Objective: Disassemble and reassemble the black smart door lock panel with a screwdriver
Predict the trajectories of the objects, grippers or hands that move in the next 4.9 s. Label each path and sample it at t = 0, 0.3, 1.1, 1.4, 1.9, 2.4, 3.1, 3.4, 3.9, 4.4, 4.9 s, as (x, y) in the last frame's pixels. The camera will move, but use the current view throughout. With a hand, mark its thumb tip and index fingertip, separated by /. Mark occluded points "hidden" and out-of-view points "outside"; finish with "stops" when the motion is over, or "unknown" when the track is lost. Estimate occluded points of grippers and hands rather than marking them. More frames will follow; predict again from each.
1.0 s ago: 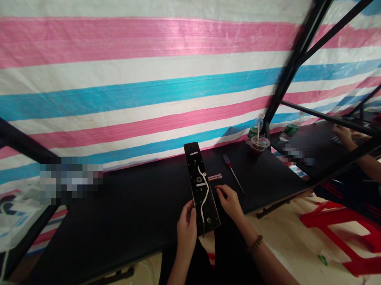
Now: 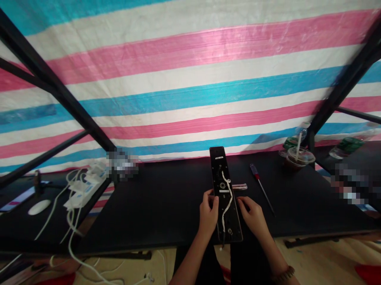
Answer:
purple and red handled screwdriver: (260, 184) (260, 184) (260, 184) (260, 184) (260, 181) (256, 163) (222, 170) (223, 168) (224, 170) (222, 170) (214, 168)
right hand: (239, 200)/(235, 201) (238, 200)/(235, 202) (236, 201)/(233, 202) (237, 200)/(232, 201) (259, 187)/(264, 189) (246, 168)/(245, 171) (219, 176)/(215, 176) (219, 174)/(215, 175) (220, 176)/(215, 176) (219, 175)/(214, 176) (214, 175)/(212, 177)

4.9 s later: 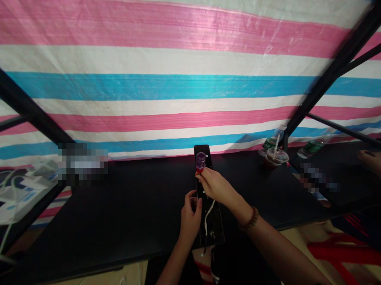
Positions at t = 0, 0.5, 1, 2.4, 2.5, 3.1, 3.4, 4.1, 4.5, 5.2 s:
purple and red handled screwdriver: (199, 169) (201, 172) (204, 168) (233, 167) (232, 170) (224, 134) (219, 131) (208, 127) (212, 125) (210, 125)
left hand: (201, 198)/(197, 193) (202, 199)/(198, 192) (202, 199)/(198, 192) (200, 184)/(199, 179) (199, 186)/(200, 183) (189, 196)/(187, 188) (203, 211)/(199, 194) stops
right hand: (199, 177)/(196, 179) (198, 176)/(194, 180) (200, 175)/(197, 175) (218, 172)/(216, 172) (220, 174)/(218, 175) (217, 135)/(213, 140) (210, 133)/(208, 139) (204, 133)/(203, 136) (207, 131)/(205, 133) (206, 131)/(205, 130)

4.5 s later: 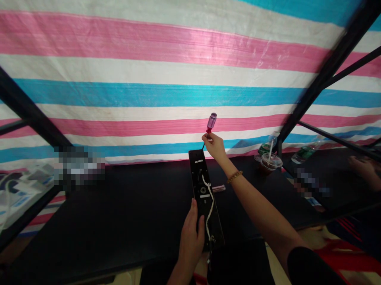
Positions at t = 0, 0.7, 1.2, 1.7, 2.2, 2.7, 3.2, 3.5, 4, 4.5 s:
purple and red handled screwdriver: (208, 131) (210, 131) (209, 131) (208, 132) (222, 137) (218, 141) (216, 141) (221, 140) (220, 189) (242, 190)
left hand: (200, 218)/(194, 200) (199, 218)/(194, 201) (199, 218)/(194, 201) (199, 218)/(194, 200) (202, 217)/(194, 199) (202, 217)/(194, 200) (202, 218)/(194, 200) (202, 217)/(194, 200) (188, 210)/(187, 205) (184, 201)/(186, 201)
right hand: (203, 137)/(202, 139) (203, 137)/(202, 136) (205, 138)/(201, 136) (204, 139)/(201, 138) (214, 142)/(212, 142) (212, 145)/(209, 145) (211, 145)/(208, 145) (213, 144)/(211, 144) (217, 194)/(217, 193) (240, 190)/(239, 194)

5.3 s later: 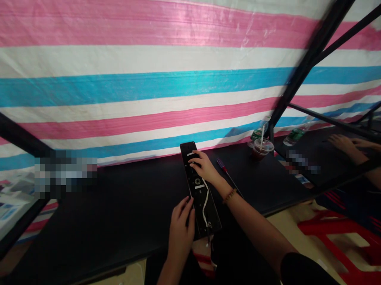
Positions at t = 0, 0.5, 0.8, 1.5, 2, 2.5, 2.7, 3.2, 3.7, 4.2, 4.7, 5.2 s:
black lock back plate: (200, 188) (211, 177) (280, 195) (250, 182) (245, 177) stops
thick white connector cable: (207, 196) (207, 196) (207, 196) (207, 196) (213, 190) (214, 185) (212, 184) (216, 181) (219, 177) (223, 173) (227, 173) (231, 172)
small metal plate with hole: hidden hidden (200, 183) (180, 214) stops
thin white wire with plug: hidden hidden hidden (190, 182) (188, 180) (188, 182) (188, 182) (179, 187) (187, 183) stops
right hand: (191, 163)/(188, 162) (213, 184)/(207, 183) (284, 176)/(271, 181) (235, 157)/(234, 156) (198, 182)/(194, 183) (219, 182)/(217, 181) (214, 175)/(211, 176) (191, 174)/(188, 174) (188, 166)/(184, 164) (200, 159)/(196, 159) (199, 158)/(195, 156) (219, 145)/(218, 143)

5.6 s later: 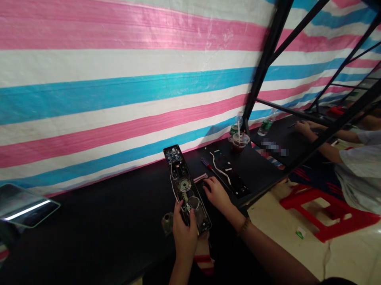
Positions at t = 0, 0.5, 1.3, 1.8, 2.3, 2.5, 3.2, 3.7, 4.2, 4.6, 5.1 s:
thin white wire with plug: (173, 188) (173, 188) (173, 188) (173, 188) (173, 188) (173, 188) (173, 188) (173, 188) (173, 193) (170, 196) (173, 194)
left hand: (190, 210)/(183, 201) (189, 211)/(182, 202) (187, 215)/(183, 205) (187, 215)/(184, 205) (187, 213)/(183, 204) (188, 214)/(183, 204) (188, 213)/(183, 205) (184, 215)/(183, 205) (185, 214)/(185, 207) (183, 214)/(183, 209) (182, 214)/(181, 206)

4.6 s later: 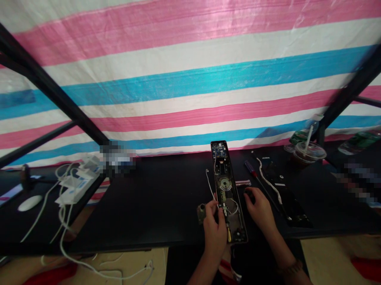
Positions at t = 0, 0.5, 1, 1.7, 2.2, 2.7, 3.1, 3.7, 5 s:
left hand: (219, 208)/(219, 204) (218, 208)/(218, 200) (218, 208)/(217, 200) (219, 208)/(217, 197) (220, 209)/(217, 198) (221, 209)/(217, 198) (220, 209)/(218, 198) (221, 209)/(217, 198) (217, 221)/(212, 206)
right hand: (246, 194)/(244, 191) (246, 195)/(244, 191) (246, 194)/(244, 191) (251, 192)/(248, 189) (247, 193)/(244, 190) (246, 193)/(244, 190) (247, 193)/(245, 190) (246, 193)/(244, 190) (229, 186)/(225, 181)

